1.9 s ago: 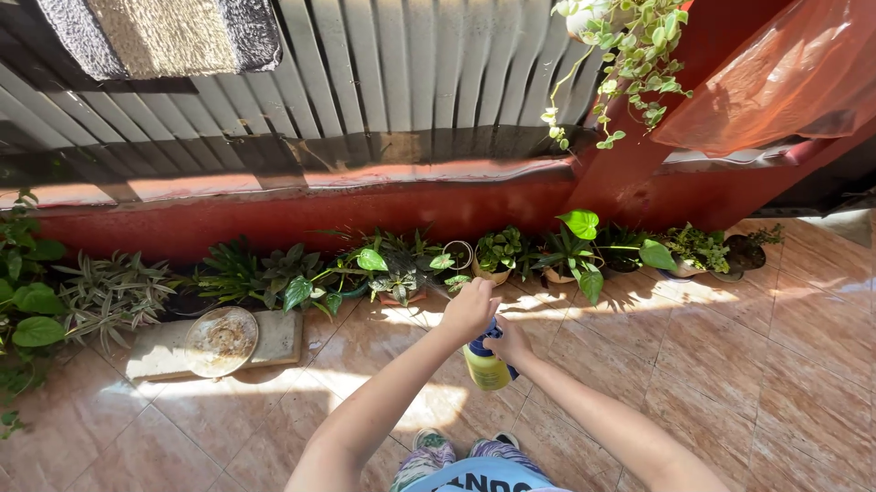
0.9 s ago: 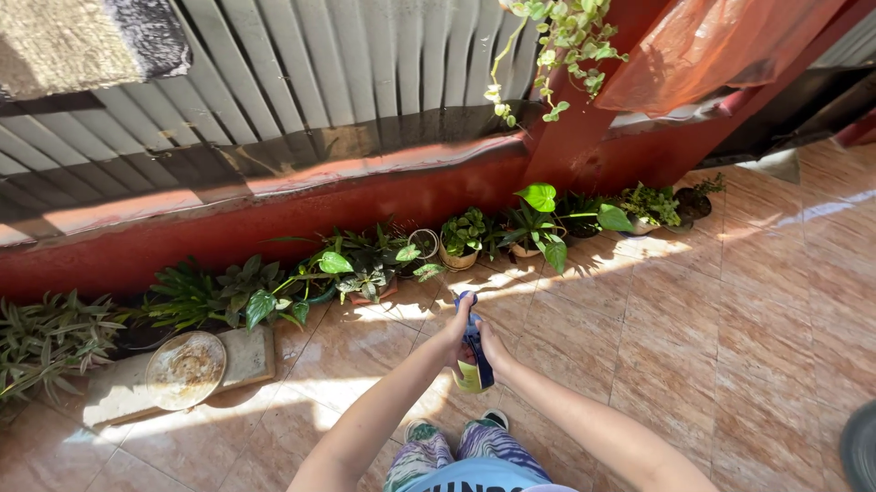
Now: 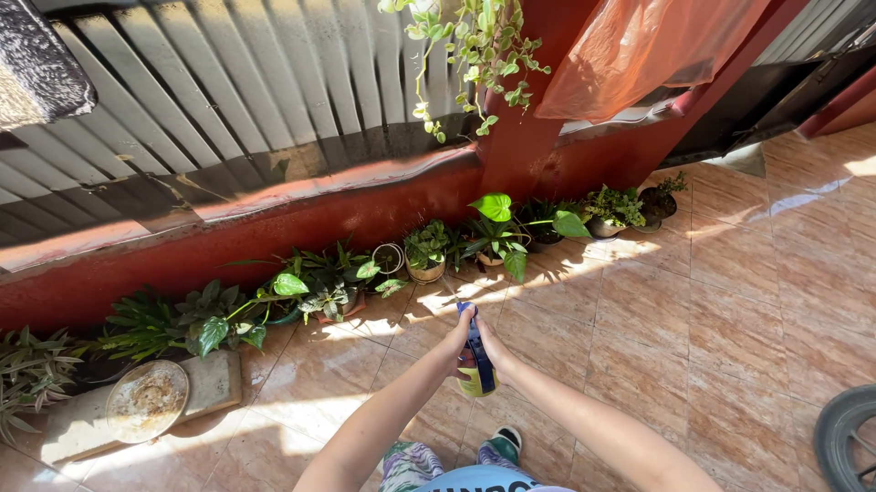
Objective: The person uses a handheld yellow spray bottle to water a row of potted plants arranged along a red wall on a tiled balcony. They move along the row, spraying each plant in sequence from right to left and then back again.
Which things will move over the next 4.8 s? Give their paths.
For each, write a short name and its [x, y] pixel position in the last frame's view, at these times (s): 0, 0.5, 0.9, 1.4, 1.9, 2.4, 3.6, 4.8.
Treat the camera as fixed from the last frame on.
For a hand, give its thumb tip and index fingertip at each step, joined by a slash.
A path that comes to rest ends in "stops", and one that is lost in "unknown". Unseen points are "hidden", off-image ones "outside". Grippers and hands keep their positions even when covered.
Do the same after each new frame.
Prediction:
yellow spray bottle with blue pump: [475, 361] [511, 349] [521, 353] [535, 351] [562, 342] [553, 360] [529, 347] [594, 305]
left hand: [478, 304]/[474, 337] [508, 305]/[490, 323] [512, 309]/[498, 335] [538, 312]/[518, 334] [587, 316]/[563, 329] [572, 337]/[549, 346] [557, 321]/[531, 333] [610, 277]/[587, 295]
right hand: [473, 330]/[469, 330] [506, 321]/[502, 322] [514, 320]/[510, 320] [531, 320]/[527, 320] [558, 312]/[554, 313] [549, 327]/[547, 326] [521, 315]/[522, 315] [581, 276]/[580, 275]

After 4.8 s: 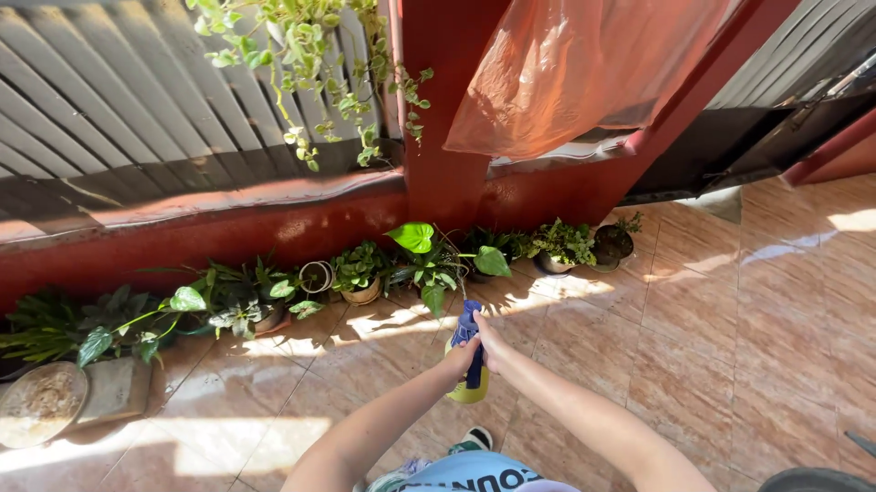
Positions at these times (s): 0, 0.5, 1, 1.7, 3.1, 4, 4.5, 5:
yellow spray bottle with blue pump: [467, 359] [509, 345] [506, 348] [489, 367] [557, 347] [586, 331] [609, 324] [603, 326]
left hand: [485, 331]/[471, 345] [530, 320]/[510, 331] [530, 332]/[523, 337] [516, 341]/[507, 363] [584, 360]/[572, 355] [617, 340]/[603, 348] [640, 339]/[624, 344] [634, 340]/[620, 343]
right hand: [449, 327]/[459, 325] [494, 313]/[503, 311] [508, 305]/[509, 294] [493, 308]/[496, 299] [568, 328]/[575, 322] [604, 314]/[605, 314] [634, 311]/[638, 312] [628, 310]/[631, 310]

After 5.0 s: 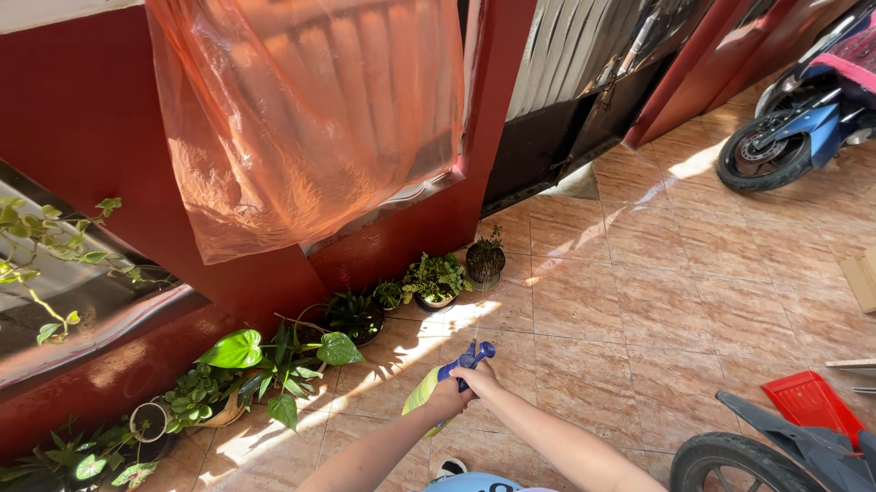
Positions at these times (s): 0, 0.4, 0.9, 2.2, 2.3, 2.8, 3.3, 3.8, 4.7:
yellow spray bottle with blue pump: [438, 390] [439, 393] [436, 400] [299, 474] [293, 487] outside outside outside outside
left hand: [476, 390]/[465, 396] [479, 391]/[466, 403] [478, 398]/[465, 410] [351, 459]/[339, 474] [344, 466]/[333, 482] outside outside outside outside
right hand: [451, 370]/[459, 365] [453, 375]/[460, 372] [449, 384]/[457, 379] [305, 458]/[315, 447] [295, 463]/[308, 449] outside outside outside outside

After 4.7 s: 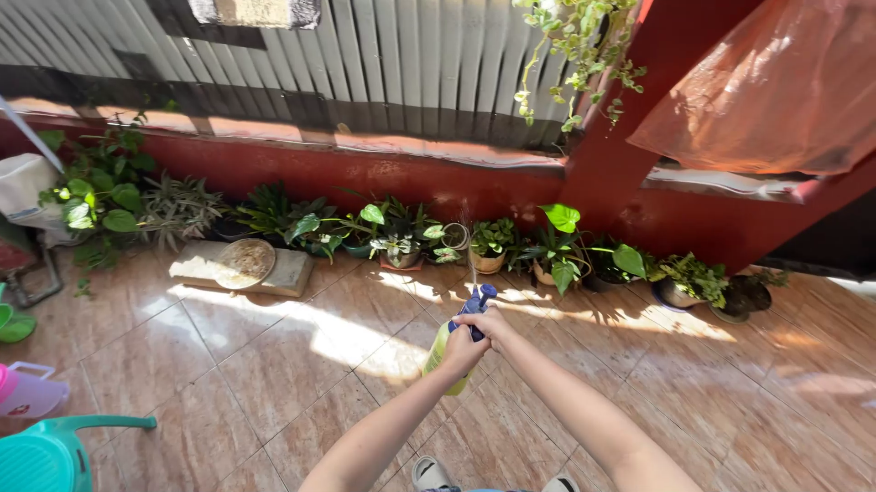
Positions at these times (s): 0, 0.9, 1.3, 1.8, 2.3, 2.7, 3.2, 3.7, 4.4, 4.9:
yellow spray bottle with blue pump: [456, 348] [506, 354] [509, 373] [530, 391] [542, 376] [490, 361] [393, 335] [325, 335] [307, 347] [351, 336]
left hand: [490, 340]/[478, 344] [540, 347]/[530, 349] [543, 360]/[534, 366] [566, 377]/[557, 382] [575, 358]/[565, 358] [523, 333]/[516, 335] [432, 313]/[417, 314] [360, 311]/[349, 317] [338, 323]/[330, 329] [384, 320]/[376, 323]
right hand: [457, 310]/[482, 297] [505, 334]/[512, 331] [512, 350]/[517, 346] [529, 366]/[535, 362] [542, 348]/[548, 342] [488, 325]/[495, 322] [389, 301]/[404, 298] [320, 301]/[340, 298] [303, 314]/[324, 312] [346, 306]/[368, 305]

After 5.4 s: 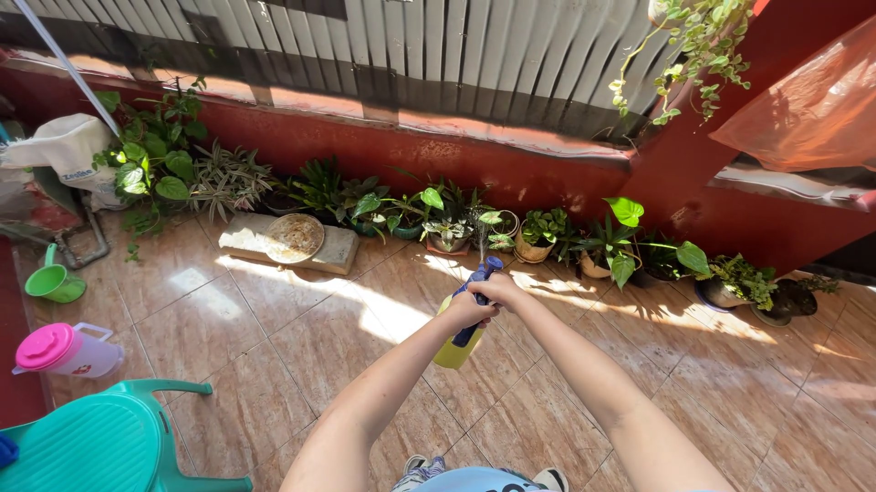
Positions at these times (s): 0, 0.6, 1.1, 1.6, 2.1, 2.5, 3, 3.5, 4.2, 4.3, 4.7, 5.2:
yellow spray bottle with blue pump: [461, 324] [404, 326] [391, 307] [375, 263] [363, 235] [366, 231] [347, 214] [283, 220] [198, 223] [193, 223] [198, 226] [162, 181]
left hand: [499, 312]/[486, 313] [440, 308]/[429, 311] [420, 286]/[412, 291] [399, 237]/[392, 246] [385, 212]/[378, 221] [385, 208]/[379, 218] [369, 193]/[363, 201] [296, 195]/[295, 209] [220, 208]/[215, 218] [216, 206]/[211, 218] [207, 201]/[207, 211] [175, 156]/[179, 164]
right hand: [463, 295]/[479, 294] [399, 298]/[415, 294] [381, 277]/[398, 271] [360, 236]/[373, 230] [348, 208]/[360, 203] [350, 204]/[361, 201] [331, 187]/[345, 184] [266, 172]/[261, 164] [174, 188]/[179, 172] [162, 191]/[179, 156] [171, 211]/[182, 200] [139, 162]/[151, 156]

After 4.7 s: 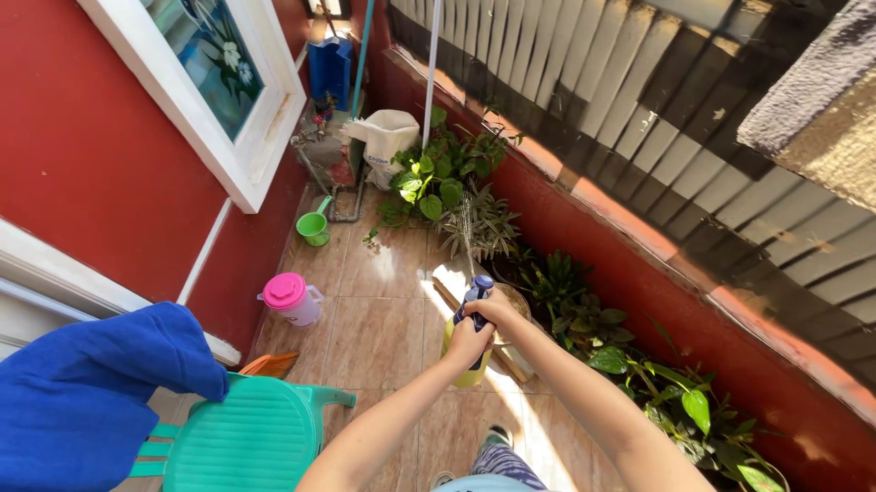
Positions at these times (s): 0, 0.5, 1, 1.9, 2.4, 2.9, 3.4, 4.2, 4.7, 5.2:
yellow spray bottle with blue pump: [469, 343] [465, 274] [468, 271] [415, 245] [424, 264] [446, 269] [419, 270] [439, 326] [448, 359] [436, 347]
left hand: [493, 326]/[486, 334] [490, 258]/[487, 266] [489, 247]/[486, 256] [437, 231]/[434, 238] [450, 255]/[446, 263] [470, 266]/[466, 274] [445, 264]/[441, 271] [467, 319]/[462, 325] [477, 357]/[470, 362] [469, 342]/[463, 348]
right hand: [458, 315]/[468, 300] [459, 250]/[468, 241] [457, 240]/[468, 236] [408, 217]/[421, 217] [424, 234]/[440, 236] [444, 240]/[464, 245] [418, 241]/[434, 241] [436, 296]/[453, 296] [447, 329]/[467, 328] [438, 317]/[455, 314]

